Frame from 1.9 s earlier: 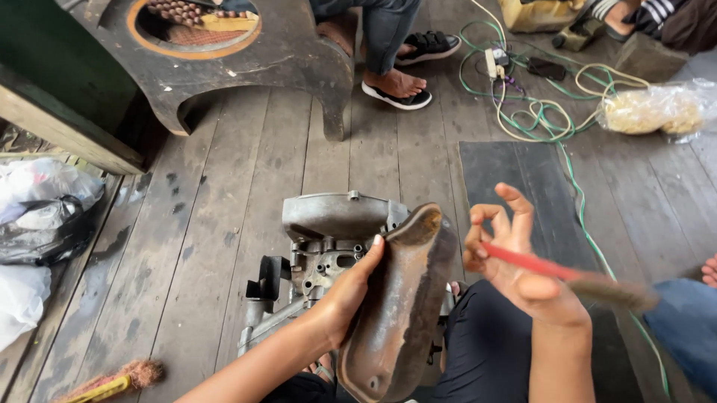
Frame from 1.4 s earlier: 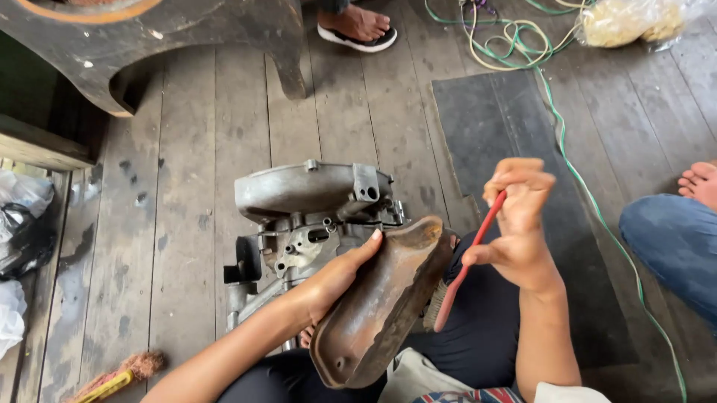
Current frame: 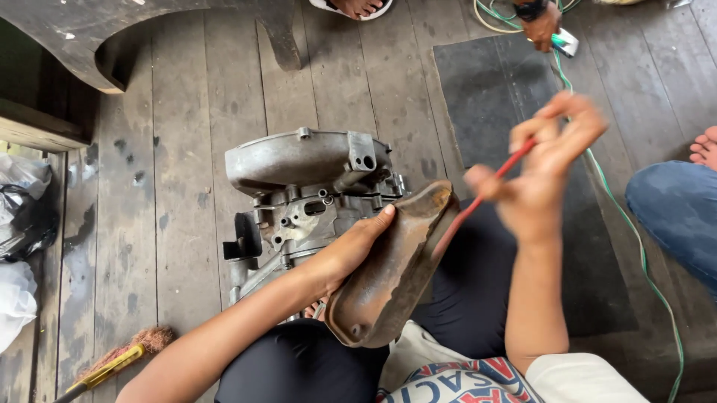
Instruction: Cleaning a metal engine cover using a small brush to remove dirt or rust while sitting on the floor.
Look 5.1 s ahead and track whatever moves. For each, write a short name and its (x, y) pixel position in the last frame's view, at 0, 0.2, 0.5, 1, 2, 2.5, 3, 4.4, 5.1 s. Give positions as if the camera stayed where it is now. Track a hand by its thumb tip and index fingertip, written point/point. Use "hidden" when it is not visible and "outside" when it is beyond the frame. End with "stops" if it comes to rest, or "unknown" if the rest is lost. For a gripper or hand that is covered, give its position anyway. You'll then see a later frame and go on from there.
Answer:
rusty metal engine cover: (392, 266) (395, 265) (394, 259) (388, 261) (395, 257) (394, 259) (391, 256) (378, 252) (380, 257)
small red-handled brush: (479, 199) (450, 248) (500, 197) (472, 219) (442, 253) (479, 208) (471, 215) (427, 255) (445, 226)
left hand: (389, 209)/(410, 235) (386, 204)/(407, 229) (380, 198)/(406, 215) (376, 200)/(401, 224) (383, 198)/(407, 222) (394, 196)/(405, 222) (391, 190)/(403, 219) (384, 190)/(398, 220) (385, 186)/(397, 220)
right hand: (470, 170)/(559, 101) (440, 238)/(531, 159) (489, 166)/(608, 107) (457, 211)/(566, 136) (428, 234)/(446, 194) (487, 164)/(500, 153) (476, 166)/(492, 166) (421, 199)/(440, 201) (442, 172)/(456, 177)

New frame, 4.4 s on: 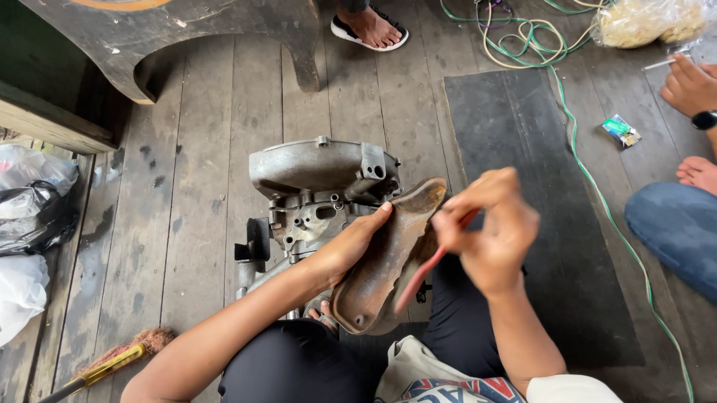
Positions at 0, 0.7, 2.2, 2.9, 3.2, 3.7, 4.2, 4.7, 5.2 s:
small red-handled brush: (437, 257) (454, 231) (430, 263) (451, 242) (421, 280) (451, 235) (472, 212) (457, 224) (426, 256)
right hand: (433, 204)/(450, 207) (453, 181)/(466, 186) (418, 209)/(442, 220) (450, 193)/(465, 202) (409, 230)/(424, 229) (449, 188)/(464, 193) (479, 180)/(498, 173) (467, 187)/(481, 183) (430, 202)/(445, 211)

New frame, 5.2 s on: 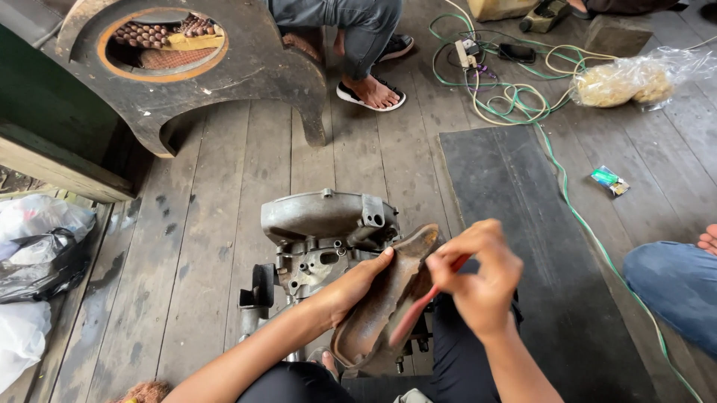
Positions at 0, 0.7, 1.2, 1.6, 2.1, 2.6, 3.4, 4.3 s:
rusty metal engine cover: (385, 298) (393, 311) (391, 304) (393, 311) (390, 306) (388, 303) (388, 307) (392, 302)
small red-handled brush: (426, 299) (457, 280) (462, 268) (455, 279) (467, 262) (449, 273) (456, 279) (430, 309)
right hand: (428, 248)/(442, 255) (460, 230)/(473, 238) (463, 225)/(477, 234) (460, 231)/(472, 241) (469, 218)/(484, 229) (452, 227)/(466, 235) (468, 229)/(479, 239) (429, 254)/(448, 262)

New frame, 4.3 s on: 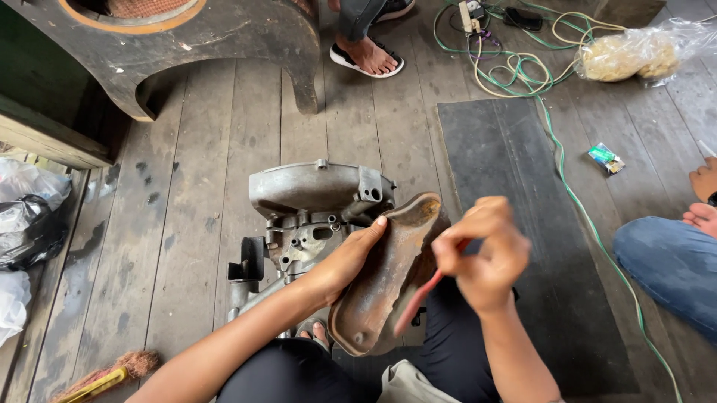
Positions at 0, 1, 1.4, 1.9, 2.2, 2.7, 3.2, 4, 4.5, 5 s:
rusty metal engine cover: (388, 276) (386, 279) (381, 282) (381, 279) (396, 283) (427, 382) outside outside outside outside
small red-handled brush: (429, 284) (416, 310) (414, 299) (432, 288) (446, 316) outside outside outside outside outside
left hand: (390, 215)/(402, 244) (394, 217)/(405, 243) (394, 222)/(403, 247) (393, 216)/(401, 242) (404, 214)/(410, 235) (426, 317)/(445, 331) (431, 367)/(449, 380) (410, 366)/(430, 367) (395, 365)/(422, 370) (370, 366)/(402, 369)
right hand: (430, 228)/(448, 237) (406, 251)/(424, 257) (410, 240)/(426, 248) (443, 232)/(462, 241) (457, 266)/(478, 269) outside outside outside outside outside

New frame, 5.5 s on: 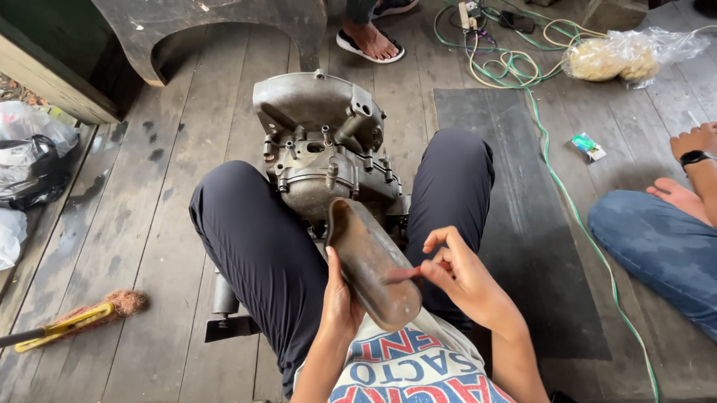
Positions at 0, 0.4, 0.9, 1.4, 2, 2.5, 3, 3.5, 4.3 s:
rusty metal engine cover: (373, 264) (370, 261) (361, 274) (320, 276) (350, 282) (345, 300) (352, 293) (353, 292) (371, 288)
small red-handled brush: (412, 273) (431, 252) (424, 281) (423, 281) (426, 284) (425, 288) (429, 276) stops
left hand: (330, 252)/(358, 249) (379, 280)/(359, 251) (365, 282)/(351, 261) (329, 280)/(317, 260) (358, 290)/(338, 270) (355, 293)/(338, 277) (362, 289)/(344, 270) (355, 279)/(341, 273) (374, 282)/(364, 278)
right hand: (424, 265)/(427, 251) (459, 272)/(451, 262) (458, 290)/(449, 284) (456, 283)/(450, 283) (452, 279)/(446, 279) (458, 283)/(450, 280) (462, 274)/(457, 274) (467, 270)/(455, 263) (459, 258)/(448, 263)

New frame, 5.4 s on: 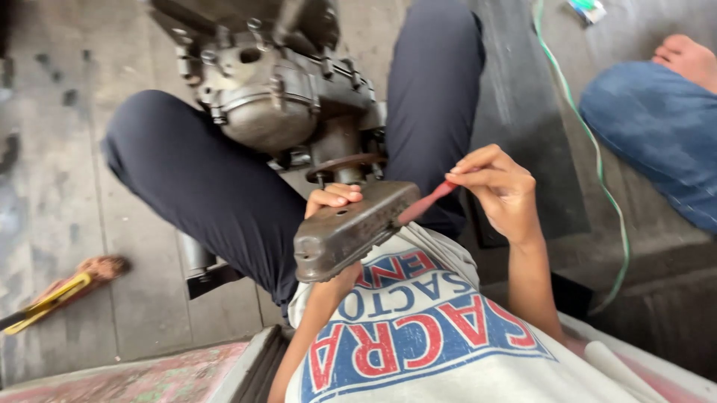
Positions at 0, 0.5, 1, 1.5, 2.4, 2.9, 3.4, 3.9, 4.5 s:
rusty metal engine cover: (355, 229) (364, 223) (352, 233) (336, 241) (341, 245) (339, 250) (351, 248) stops
small red-handled brush: (430, 200) (428, 201) (410, 207) (399, 203) (414, 203) (408, 207) (413, 214) (406, 226) (383, 250)
left hand: (377, 247)/(362, 214) (376, 231)/(353, 205) (362, 237)/(340, 212) (355, 244)/(326, 219) (355, 247)/(330, 220) (350, 256)/(325, 222) (370, 242)/(340, 221) (379, 248)/(351, 223) (369, 250)/(347, 226)
right hand: (458, 175)/(452, 181) (458, 174)/(453, 180) (438, 179)/(433, 187) (430, 186)/(420, 187) (450, 188)/(437, 185) (445, 193)/(433, 189) (446, 196)/(434, 196) (438, 204)/(427, 204) (414, 223)/(402, 220)

